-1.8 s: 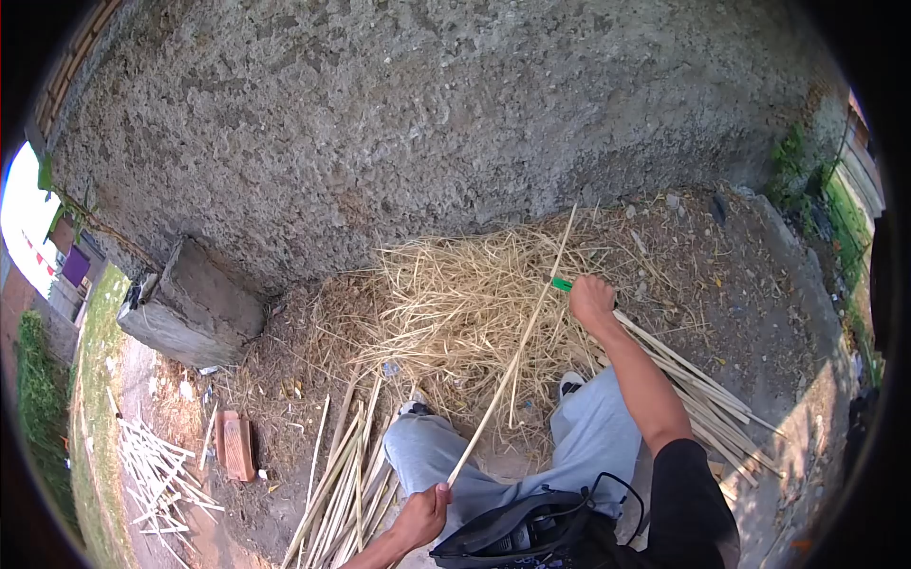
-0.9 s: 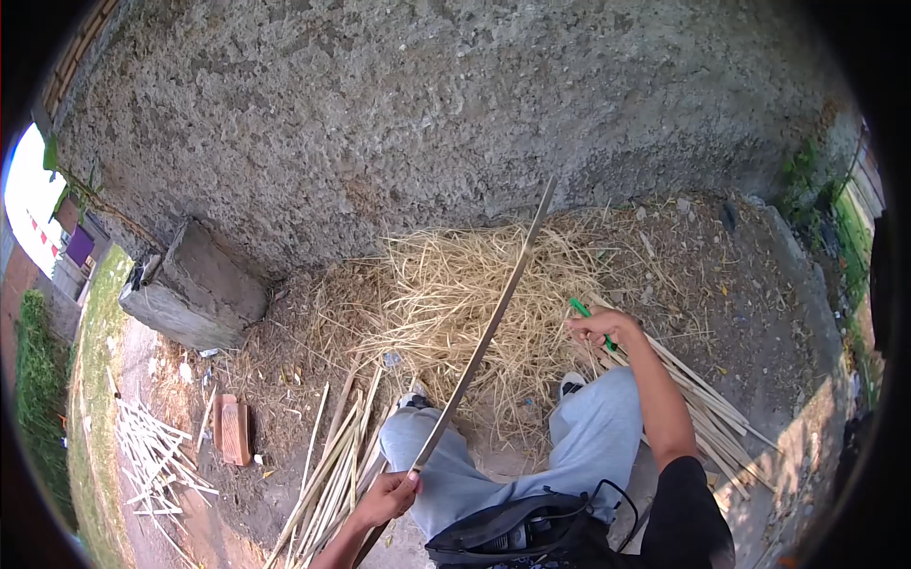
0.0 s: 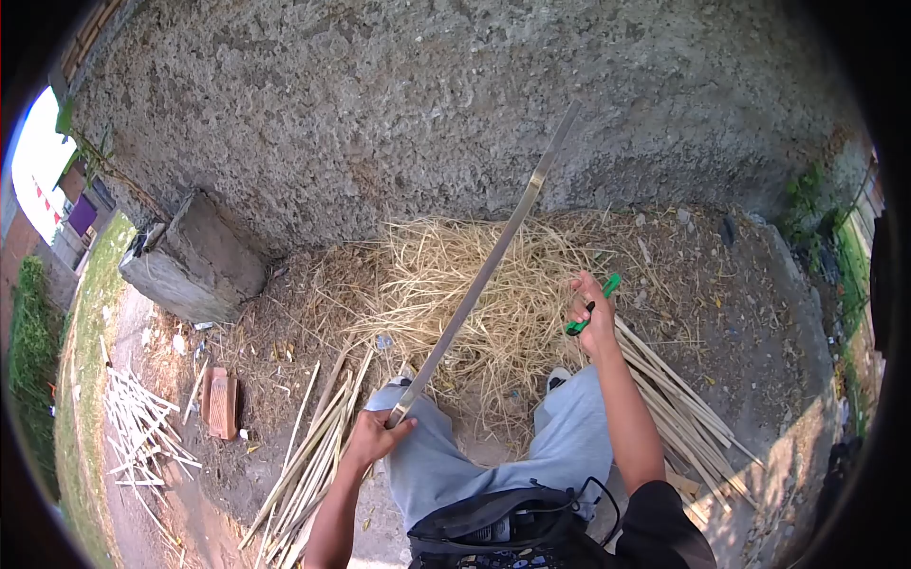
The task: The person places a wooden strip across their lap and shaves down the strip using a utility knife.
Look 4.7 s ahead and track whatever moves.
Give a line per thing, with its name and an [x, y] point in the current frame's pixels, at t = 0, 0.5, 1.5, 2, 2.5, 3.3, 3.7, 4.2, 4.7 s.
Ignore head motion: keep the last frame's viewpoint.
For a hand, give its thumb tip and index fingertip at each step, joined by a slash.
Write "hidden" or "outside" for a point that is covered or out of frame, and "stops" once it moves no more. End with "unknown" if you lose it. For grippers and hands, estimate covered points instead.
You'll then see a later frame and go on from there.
long flat wooden strip: [470, 299] [474, 292] [487, 416] stops
green utility knife: [594, 306] [657, 456] [598, 509] hidden hidden hidden [625, 479] [627, 440] [603, 470]
red-handled knife: hidden hidden hidden hidden hidden hidden [612, 481] [609, 434] [596, 479]
left hand: [415, 424]/[399, 436] [391, 451]/[375, 463] [394, 476]/[371, 446] [410, 520]/[399, 509] [423, 529]/[419, 521] [429, 536]/[431, 527] stops
right hand: [590, 280]/[583, 275] [652, 443]/[651, 439] [585, 512]/[597, 509] [583, 520]/[592, 517] [584, 517]/[593, 515] [593, 501]/[592, 499] [619, 475]/[612, 479] [616, 427]/[610, 428] [596, 467]/[599, 484]

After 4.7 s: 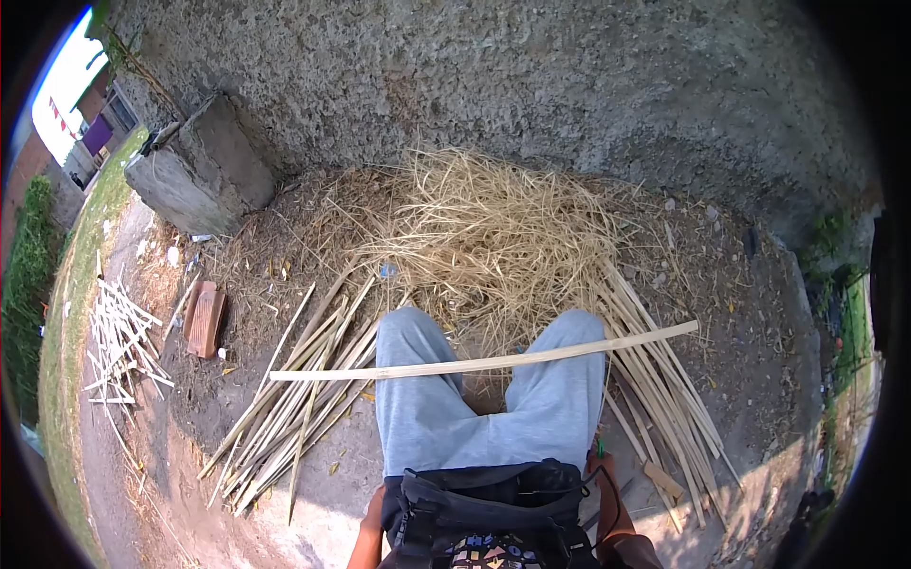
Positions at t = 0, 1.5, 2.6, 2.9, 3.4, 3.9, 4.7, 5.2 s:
long flat wooden strip: [485, 363] [485, 363] [485, 363] [485, 363] [485, 363] [485, 363] [493, 361] [515, 300]
green utility knife: [598, 450] [599, 482] stops
red-handled knife: [589, 458] [581, 479] [581, 479] [581, 479] hidden hidden [668, 464] [646, 357]
left hand: [398, 491]/[405, 486] [396, 494]/[402, 487] [393, 492]/[401, 488] [392, 493]/[398, 489] [389, 488]/[389, 480] [350, 433]/[344, 420] [411, 384]/[403, 361] [407, 390]/[391, 383]
right hand: [591, 445]/[591, 464] [576, 508]/[599, 499] [573, 518]/[589, 507] [577, 514]/[591, 503] [579, 479]/[593, 469] [596, 472]/[634, 450] [674, 474]/[664, 473] [668, 364]/[634, 366]

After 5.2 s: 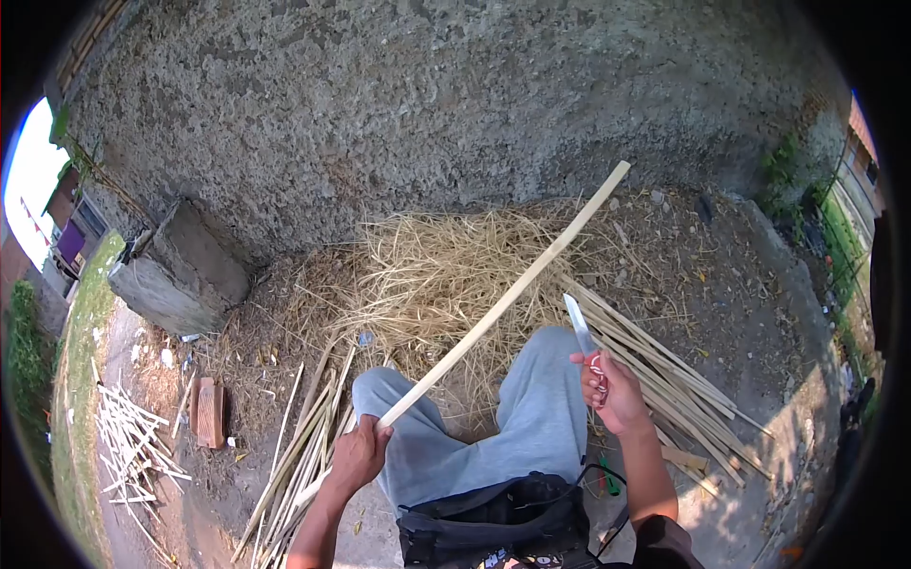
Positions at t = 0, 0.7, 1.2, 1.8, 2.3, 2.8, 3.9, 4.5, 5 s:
long flat wooden strip: [473, 336] [467, 305] [458, 298] [469, 313] [476, 305] [479, 295] [454, 298] [476, 307] [473, 307]
red-handled knife: [589, 350] [502, 300] [462, 305] [494, 256] [495, 256] [496, 261] [476, 298] [468, 318] [465, 322]
left hand: [388, 430]/[374, 427] [410, 375]/[425, 399] [432, 326]/[435, 344] [341, 269]/[398, 254] [336, 264]/[393, 234] [382, 239]/[439, 219] [427, 315]/[436, 338] [442, 326]/[450, 349] [434, 327]/[444, 351]
right hand: [607, 349]/[576, 361] [509, 308]/[517, 306] [466, 305]/[482, 309] [472, 267]/[480, 287] [477, 266]/[481, 275] [446, 284]/[475, 269] [479, 299]/[488, 305] [469, 320]/[488, 323] [464, 332]/[476, 322]

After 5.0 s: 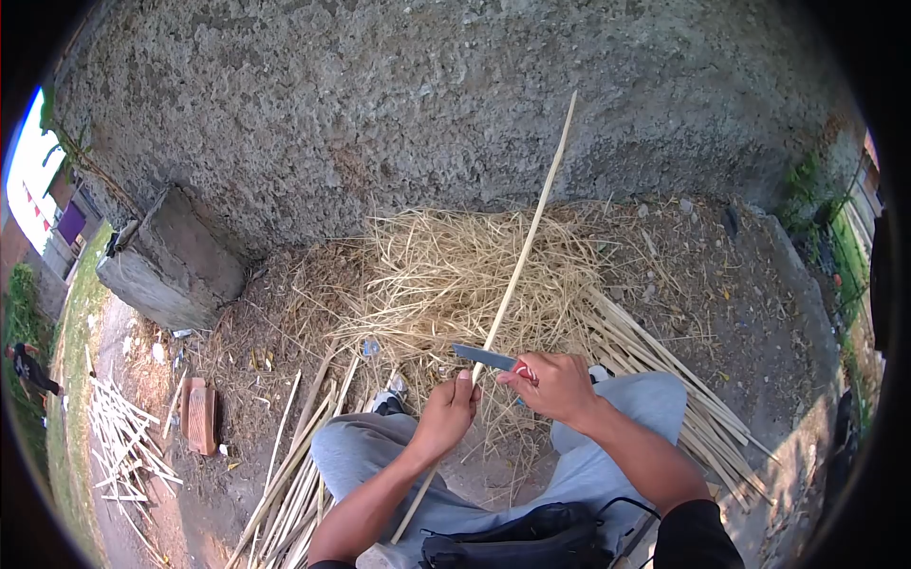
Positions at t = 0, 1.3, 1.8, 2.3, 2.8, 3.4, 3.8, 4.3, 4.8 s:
long flat wooden strip: [497, 324] [488, 326] [496, 328] [520, 359] [466, 372] [471, 352] [456, 371] [483, 381] [399, 380]
red-handled knife: [504, 363] [500, 364] [511, 354] [576, 282] [548, 321] [513, 358] [483, 409] [517, 344] [714, 318]
left hand: [467, 372]/[477, 399] [459, 372]/[472, 402] [461, 384]/[465, 413] [435, 455]/[433, 474] [380, 500]/[386, 517] [414, 461]/[421, 484] [405, 476]/[415, 498] [421, 486]/[426, 507] [350, 517]/[353, 529]
right hand: [505, 381]/[520, 367] [523, 376]/[526, 370] [530, 370]/[532, 359] [592, 295]/[591, 296] [559, 339]/[559, 335] [528, 372]/[532, 364] [499, 420]/[502, 413] [531, 356]/[533, 346] [707, 291]/[697, 311]

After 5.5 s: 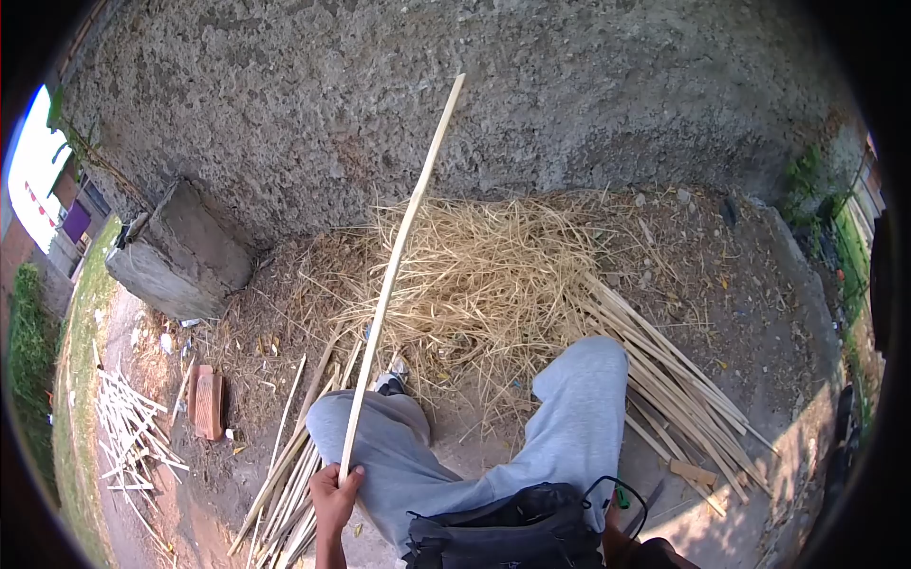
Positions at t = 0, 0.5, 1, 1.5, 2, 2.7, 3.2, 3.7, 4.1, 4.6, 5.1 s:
long flat wooden strip: [380, 316] [361, 308] [364, 310] [368, 310] [412, 256] [509, 288] [504, 304] [487, 323] [468, 294] [478, 268] [481, 268]
green utility knife: [622, 496] [622, 496] [668, 487] [716, 472] [701, 284] [568, 260] [569, 255] [551, 257] [504, 289] [497, 296] [482, 319]
left hand: [359, 470]/[354, 486] [356, 467]/[352, 484] [357, 466]/[354, 483] [354, 467]/[351, 479] [352, 359]/[337, 374] [432, 365]/[408, 338] [420, 306]/[450, 330] [437, 403]/[451, 426] [433, 358]/[448, 382] [454, 312]/[470, 334] [454, 332]/[466, 351]
right hand: [598, 507]/[604, 500] [623, 465]/[632, 452] [618, 486]/[625, 477] [713, 464]/[719, 468] [675, 258]/[675, 248] [534, 252]/[531, 251] [543, 242]/[538, 241] [532, 247]/[523, 245] [507, 301]/[507, 284] [499, 299]/[503, 293] [490, 328]/[491, 313]

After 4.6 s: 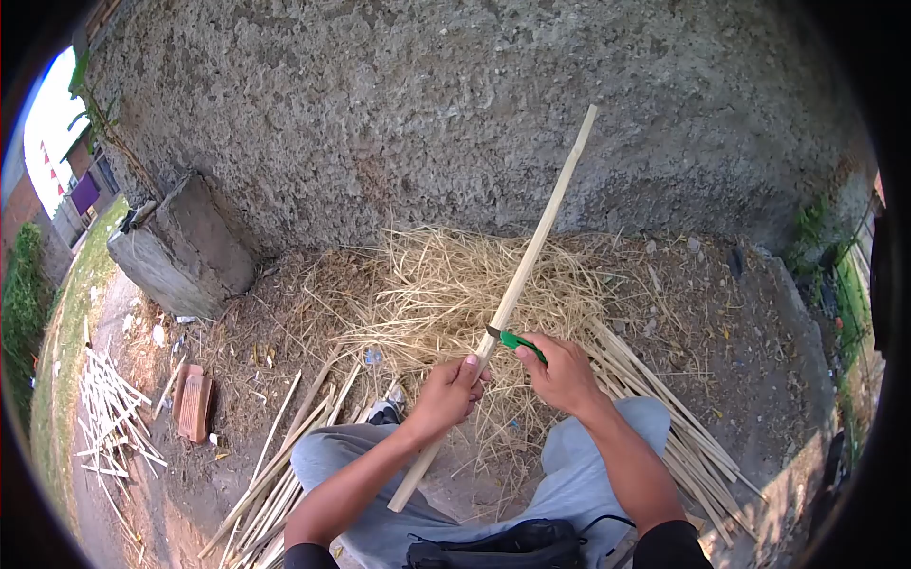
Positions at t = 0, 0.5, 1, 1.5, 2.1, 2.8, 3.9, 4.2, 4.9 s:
long flat wooden strip: [503, 314] [503, 313] [504, 306] [492, 304] [490, 287] [528, 336] [488, 314] [481, 311] [485, 335]
green utility knife: [522, 347] [504, 369] [507, 376] [498, 371] [497, 366] [572, 303] [487, 377] [483, 375] [517, 336]
left hand: [473, 358]/[487, 380] [470, 376]/[479, 395] [469, 377]/[478, 400] [465, 380]/[473, 405] [464, 382]/[467, 400] [483, 416]/[482, 435] [448, 399]/[447, 416] [444, 403]/[441, 417] [444, 418]/[438, 429]
right hand: [521, 349]/[524, 342] [509, 377]/[510, 361] [507, 381]/[510, 365] [500, 382]/[507, 364] [501, 373]/[504, 355] [571, 301]/[574, 296] [494, 386]/[498, 367] [488, 384]/[493, 365] [521, 343]/[527, 326]

